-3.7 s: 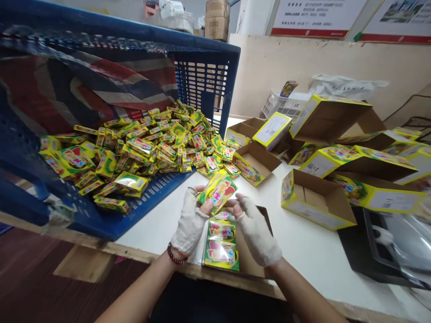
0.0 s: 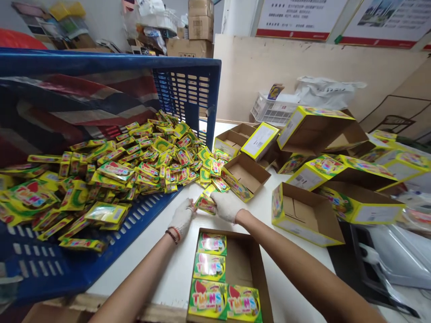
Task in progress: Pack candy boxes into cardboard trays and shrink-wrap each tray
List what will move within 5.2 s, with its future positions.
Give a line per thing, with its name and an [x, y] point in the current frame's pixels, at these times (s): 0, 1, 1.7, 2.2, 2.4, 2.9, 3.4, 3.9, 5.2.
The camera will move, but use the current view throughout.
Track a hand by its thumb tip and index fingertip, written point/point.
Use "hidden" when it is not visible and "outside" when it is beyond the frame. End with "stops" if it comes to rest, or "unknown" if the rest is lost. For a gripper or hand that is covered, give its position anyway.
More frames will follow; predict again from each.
small stack of yellow-green candy boxes: [207, 204] [240, 271] [246, 272] stops
yellow-green candy box: hidden [221, 185] [221, 185] [233, 216] [243, 246] [245, 244] hidden hidden hidden
yellow-green candy box: hidden [214, 192] [214, 192] [214, 192] [214, 192] [214, 192] [210, 193] [249, 247] [238, 247]
left hand: [200, 205]/[200, 203] [226, 322]/[217, 287] [233, 274]/[229, 263] [229, 272]/[227, 264] [227, 273]/[225, 264] [246, 273]/[244, 260] [260, 289]/[249, 259] [234, 237]/[230, 232] [226, 215]/[225, 218]
right hand: [211, 208]/[209, 204] [246, 275]/[240, 271] [227, 206]/[228, 206] [241, 227]/[236, 215] [258, 258]/[252, 250] [250, 226]/[242, 223] [212, 195]/[207, 193] [255, 255]/[251, 224] [231, 227]/[238, 238]

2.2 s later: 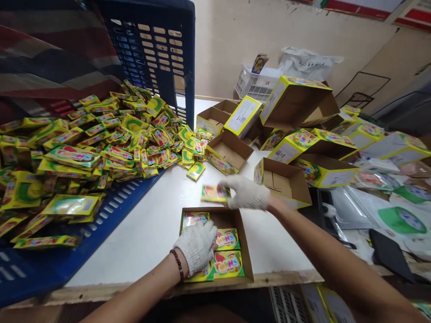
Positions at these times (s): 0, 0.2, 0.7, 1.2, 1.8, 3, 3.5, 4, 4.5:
yellow-green candy box: [215, 193] [226, 219] [228, 217] hidden hidden hidden hidden hidden hidden
yellow-green candy box: [196, 170] [196, 170] [196, 170] [192, 173] [230, 219] [221, 220] stops
yellow-green candy box: hidden hidden hidden hidden hidden hidden hidden [182, 177] [191, 189]
yellow-green candy box: hidden hidden hidden hidden hidden hidden hidden [165, 163] [174, 172]
left hand: [214, 243]/[212, 237] [212, 244]/[211, 237] [229, 242]/[227, 231] [241, 252]/[232, 229] [217, 212]/[214, 208] [209, 193]/[208, 197] [165, 178]/[165, 178] [170, 171]/[168, 175] [175, 169]/[177, 172]
right hand: [224, 202]/[219, 192] [240, 227]/[234, 221] [232, 201]/[225, 199] [195, 175]/[190, 175] [236, 225]/[233, 199] [215, 204]/[222, 213] [168, 155]/[168, 160] [186, 175]/[187, 178] [199, 189]/[189, 182]

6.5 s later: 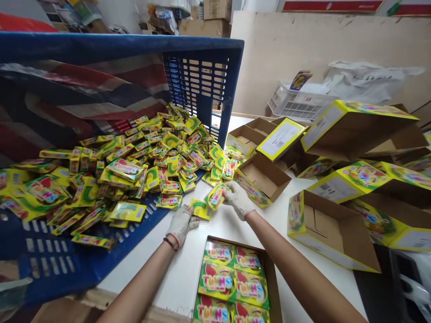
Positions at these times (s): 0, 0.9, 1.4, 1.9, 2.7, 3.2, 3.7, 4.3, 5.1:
yellow-green candy box: [200, 209] [209, 219] [213, 222] [216, 212] [227, 214] [219, 281] stops
yellow-green candy box: [216, 195] [212, 207] [214, 209] [216, 205] [230, 206] [217, 252] stops
yellow-green candy box: [168, 201] [168, 201] [168, 201] [168, 201] [168, 201] [168, 201] [168, 201] [201, 241] outside
left hand: [199, 203]/[193, 209] [216, 208]/[208, 209] [212, 203]/[218, 207] [212, 217]/[211, 194] [214, 233]/[214, 232] [216, 314]/[225, 304] [193, 263]/[202, 254] [203, 250]/[199, 222] [207, 285]/[213, 282]
right hand: [220, 189]/[220, 188] [212, 210]/[215, 207] [211, 206]/[207, 197] unknown

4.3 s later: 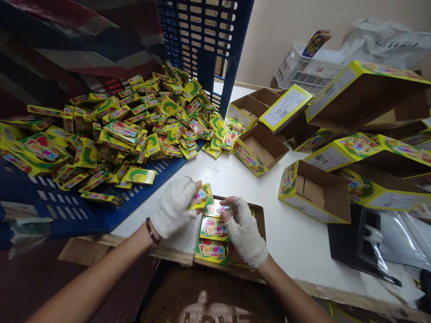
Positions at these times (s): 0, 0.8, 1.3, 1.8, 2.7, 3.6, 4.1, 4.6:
yellow-green candy box: [201, 196] [224, 256] [215, 252] [211, 250] stops
yellow-green candy box: [139, 176] [139, 176] [139, 176] [139, 176] [217, 178] hidden hidden hidden
left hand: [203, 204]/[199, 182] [206, 229]/[211, 227] [207, 219]/[212, 214] [199, 224]/[204, 209] [192, 159]/[193, 163] [205, 173]/[203, 177] [200, 159]/[207, 165] [203, 160]/[207, 161]
right hand: [222, 211]/[221, 202] [235, 253]/[240, 252] [228, 251]/[235, 246] [219, 224]/[223, 209] [221, 178]/[217, 174] unknown

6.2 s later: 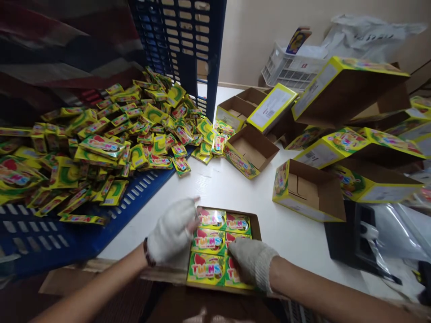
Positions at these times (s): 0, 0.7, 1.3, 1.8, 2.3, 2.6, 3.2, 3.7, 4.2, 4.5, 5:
small stack of yellow-green candy boxes: hidden [194, 182] [195, 181] [198, 185] [205, 181] [246, 236] [237, 243] stops
yellow-green candy box: [181, 166] [181, 166] [181, 166] [181, 166] [181, 166] [181, 166] [181, 166] [216, 171] [241, 214] [242, 222] [232, 220]
left hand: [196, 219]/[202, 208] [193, 182]/[193, 176] [192, 182]/[189, 182] [193, 185]/[191, 178] [194, 190]/[193, 179] [220, 280]/[223, 255] [203, 216]/[213, 210] [211, 171]/[213, 173] [229, 200]/[230, 199] [229, 235]/[226, 235] [156, 170]/[162, 165]
right hand: [241, 277]/[235, 266] [211, 151]/[210, 156] [197, 182]/[202, 178] [199, 192]/[200, 173] [205, 186]/[206, 179] [245, 235]/[240, 226] [240, 245]/[235, 231] [238, 215]/[234, 203] [250, 214]/[247, 206] [254, 222]/[249, 216] [244, 229]/[237, 227]

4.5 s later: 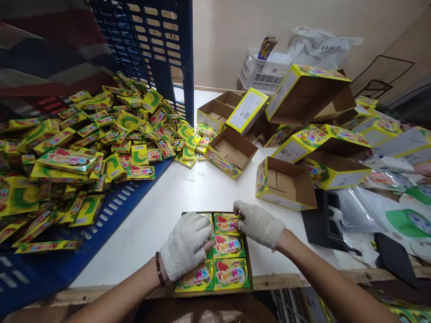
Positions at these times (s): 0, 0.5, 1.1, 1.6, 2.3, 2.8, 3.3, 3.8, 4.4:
yellow-green candy box: [227, 223] [218, 223] hidden hidden hidden hidden hidden hidden hidden
yellow-green candy box: [140, 172] [139, 174] [226, 213] [221, 220] [218, 222] [218, 222] [218, 222] hidden hidden
yellow-green candy box: hidden hidden hidden hidden [132, 158] [191, 241] [187, 280] [194, 281] [194, 281]
yellow-green candy box: [67, 160] [67, 160] [67, 160] [67, 160] [67, 160] [67, 160] [78, 175] [195, 241] [186, 254]
yellow-green candy box: hidden hidden hidden hidden hidden [65, 216] [65, 216] [65, 216] [171, 224]
left hand: [214, 239]/[212, 239] [135, 181]/[141, 174] [210, 223]/[217, 210] [217, 246]/[221, 230] [147, 168]/[142, 157] [159, 202]/[165, 197] [107, 172]/[109, 162] [154, 219]/[148, 205] [181, 222]/[178, 220]
right hand: [238, 221]/[234, 216] [230, 230]/[223, 229] [231, 204]/[230, 206] [229, 213]/[228, 217] [230, 223]/[228, 230] [203, 232]/[194, 223] [199, 274]/[188, 262] [203, 236]/[196, 229] [195, 225]/[176, 218]

